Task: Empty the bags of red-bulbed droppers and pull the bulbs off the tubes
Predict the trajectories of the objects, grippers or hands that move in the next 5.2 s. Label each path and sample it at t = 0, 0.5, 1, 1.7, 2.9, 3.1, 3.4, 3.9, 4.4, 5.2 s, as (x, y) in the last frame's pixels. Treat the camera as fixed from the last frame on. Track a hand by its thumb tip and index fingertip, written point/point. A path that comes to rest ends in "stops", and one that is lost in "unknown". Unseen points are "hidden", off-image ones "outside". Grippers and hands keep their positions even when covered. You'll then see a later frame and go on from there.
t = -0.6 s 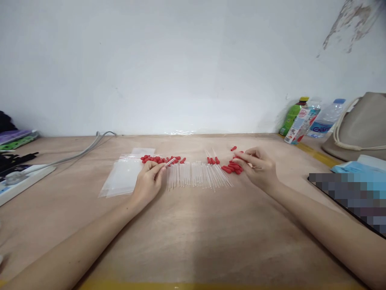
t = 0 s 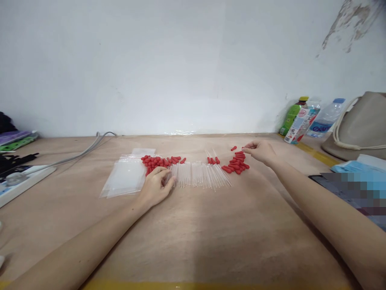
clear dropper tube: (215, 154) (215, 154) (215, 153) (200, 184) (201, 197) (186, 183) (173, 162) (173, 174) hidden hidden
red rubber bulb: (218, 160) (218, 160) (218, 161) hidden hidden hidden (244, 149) (240, 153) hidden hidden
red-bulbed dropper: (212, 157) (212, 157) (212, 157) (212, 157) (212, 157) (212, 157) (212, 157) (212, 157) (212, 158) (207, 167)
left hand: (174, 178)/(173, 173) (173, 190)/(175, 171) (171, 181)/(175, 168) (191, 188)/(195, 174) (194, 200)/(201, 199) (180, 188)/(186, 186) (167, 169)/(173, 161) (170, 175)/(174, 174) (179, 184)/(179, 174) (179, 179)/(181, 163)
right hand: (242, 149)/(244, 150) (241, 151)/(239, 152) (216, 159)/(221, 161) (216, 184)/(212, 182) (213, 199)/(208, 196) (226, 182)/(222, 179) (240, 147)/(243, 143) (240, 150)/(241, 151) (215, 156)/(217, 158) (215, 169)/(213, 165)

